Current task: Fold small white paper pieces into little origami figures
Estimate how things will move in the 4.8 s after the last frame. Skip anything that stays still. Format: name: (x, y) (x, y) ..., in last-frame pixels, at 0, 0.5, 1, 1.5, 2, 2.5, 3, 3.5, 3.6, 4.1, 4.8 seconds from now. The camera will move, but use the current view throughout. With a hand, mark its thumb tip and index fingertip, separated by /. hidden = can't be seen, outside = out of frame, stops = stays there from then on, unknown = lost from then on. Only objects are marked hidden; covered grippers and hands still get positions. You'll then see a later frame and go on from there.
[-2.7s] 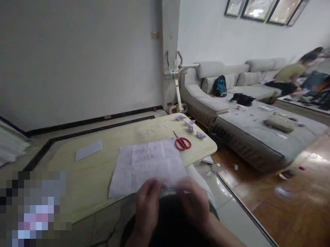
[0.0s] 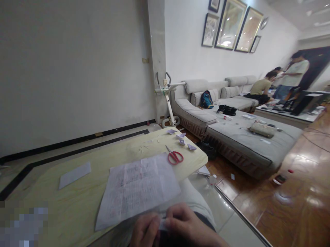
small folded white paper: (162, 224) (162, 218) (168, 219) (163, 214) (158, 214) (162, 220) (171, 217) (168, 215) (167, 216) (147, 215) (163, 214)
right hand: (165, 223)/(173, 232) (166, 227)/(167, 228) (165, 229)/(167, 226) (161, 223)/(164, 232) (164, 210)/(170, 231) (167, 214)/(171, 230) (166, 221)/(168, 226) (167, 218)/(169, 236) (167, 219)/(169, 240) (178, 207)/(162, 212) (192, 191)/(158, 191)

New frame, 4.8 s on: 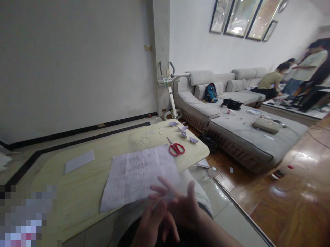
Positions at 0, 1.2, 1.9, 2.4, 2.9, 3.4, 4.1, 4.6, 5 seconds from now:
small folded white paper: (164, 200) (165, 197) (164, 193) (164, 192) (163, 192) (170, 191) (171, 197) stops
right hand: (193, 181)/(159, 179) (167, 201)/(166, 199) (168, 195)/(167, 198) (167, 197)/(165, 201) (168, 195)/(164, 197) (170, 193)/(165, 188) (167, 203)/(167, 205) (167, 204)/(164, 204) (167, 203)/(165, 200)

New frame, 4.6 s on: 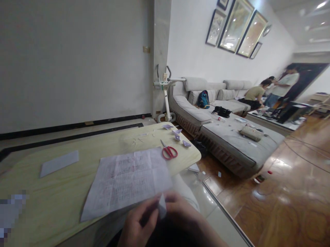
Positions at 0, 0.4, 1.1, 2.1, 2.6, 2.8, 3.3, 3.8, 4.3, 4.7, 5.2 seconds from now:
small folded white paper: (162, 206) (161, 205) (151, 204) (147, 198) (148, 198) (148, 197) (148, 197) (149, 198) (149, 200) (149, 200) (146, 199)
small origami paper boat: (186, 144) (186, 144) (186, 143) (151, 186) (150, 188) (150, 188) (147, 188) (149, 187) (151, 183) (152, 182) (157, 182)
left hand: (155, 210)/(161, 200) (156, 211)/(161, 197) (152, 204)/(154, 199) (147, 198)/(150, 201) (150, 199)/(153, 199) (151, 199)/(155, 196) (151, 199)/(156, 195) (152, 197)/(156, 196) (153, 199)/(155, 200) (152, 200)/(153, 206) (148, 197)/(150, 202)
right hand: (158, 211)/(155, 210) (157, 209)/(155, 206) (187, 148)/(185, 148) (154, 197)/(150, 193) (154, 200)/(150, 195) (153, 201)/(150, 195) (153, 202)/(148, 195) (154, 201)/(147, 190) (156, 202)/(148, 185) (156, 202)/(150, 184) (161, 189)/(162, 189)

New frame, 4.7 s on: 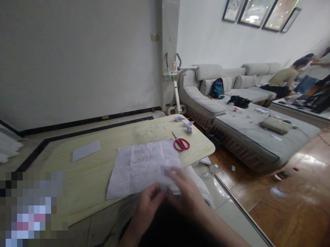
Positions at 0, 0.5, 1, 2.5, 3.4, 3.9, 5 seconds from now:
small origami paper boat: (166, 171) (171, 172) (170, 181) (164, 178) (165, 180) stops
left hand: (166, 188)/(167, 193) (162, 184)/(164, 189) (163, 186)/(163, 189) (161, 184)/(162, 188) (161, 183)/(163, 187) (161, 184)/(162, 188) (161, 185)/(164, 189)
right hand: (170, 190)/(164, 173) (175, 178)/(175, 179) (169, 181)/(172, 178) (167, 182)/(164, 180) (167, 185)/(168, 181) (167, 185)/(169, 182) (167, 181)/(167, 181)

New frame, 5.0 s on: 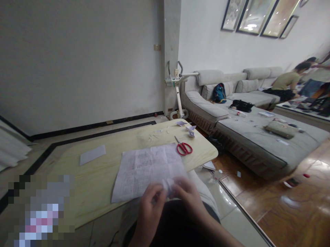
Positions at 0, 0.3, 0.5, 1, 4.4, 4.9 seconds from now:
small origami paper boat: (171, 184) (172, 184) (172, 184) (173, 186) (197, 144) (197, 144)
right hand: (171, 185)/(171, 185) (172, 184)/(172, 185) (173, 185)/(173, 185) (174, 184)/(173, 186) (196, 135)/(196, 133) (189, 134)/(191, 132)

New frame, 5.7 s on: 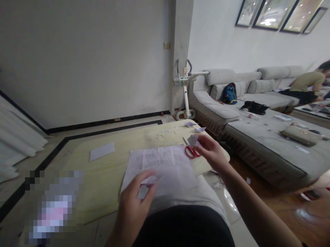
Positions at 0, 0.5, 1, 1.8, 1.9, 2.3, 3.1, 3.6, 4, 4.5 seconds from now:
small folded white paper: (147, 184) (157, 184) (160, 181) (162, 186) (162, 188) (164, 189) (165, 188) (167, 191) (167, 188) (166, 186)
small origami paper boat: (193, 140) (172, 179) (176, 175) (172, 186) (174, 183) (176, 185) (174, 188) (176, 184) stops
left hand: (153, 182)/(154, 174) (163, 186)/(157, 173) (161, 188)/(153, 167) (163, 192)/(159, 174) (163, 193)/(159, 174) (163, 196)/(158, 180) (162, 192)/(160, 180) (163, 192)/(165, 180) (165, 193)/(167, 180) (165, 191)/(165, 177)
right hand: (192, 145)/(190, 138) (174, 185)/(170, 172) (176, 182)/(172, 171) (172, 194)/(169, 187) (174, 191)/(171, 187) (177, 194)/(173, 190) (175, 194)/(172, 187) (179, 189)/(174, 186) (177, 189)/(173, 181) (175, 189)/(173, 182)

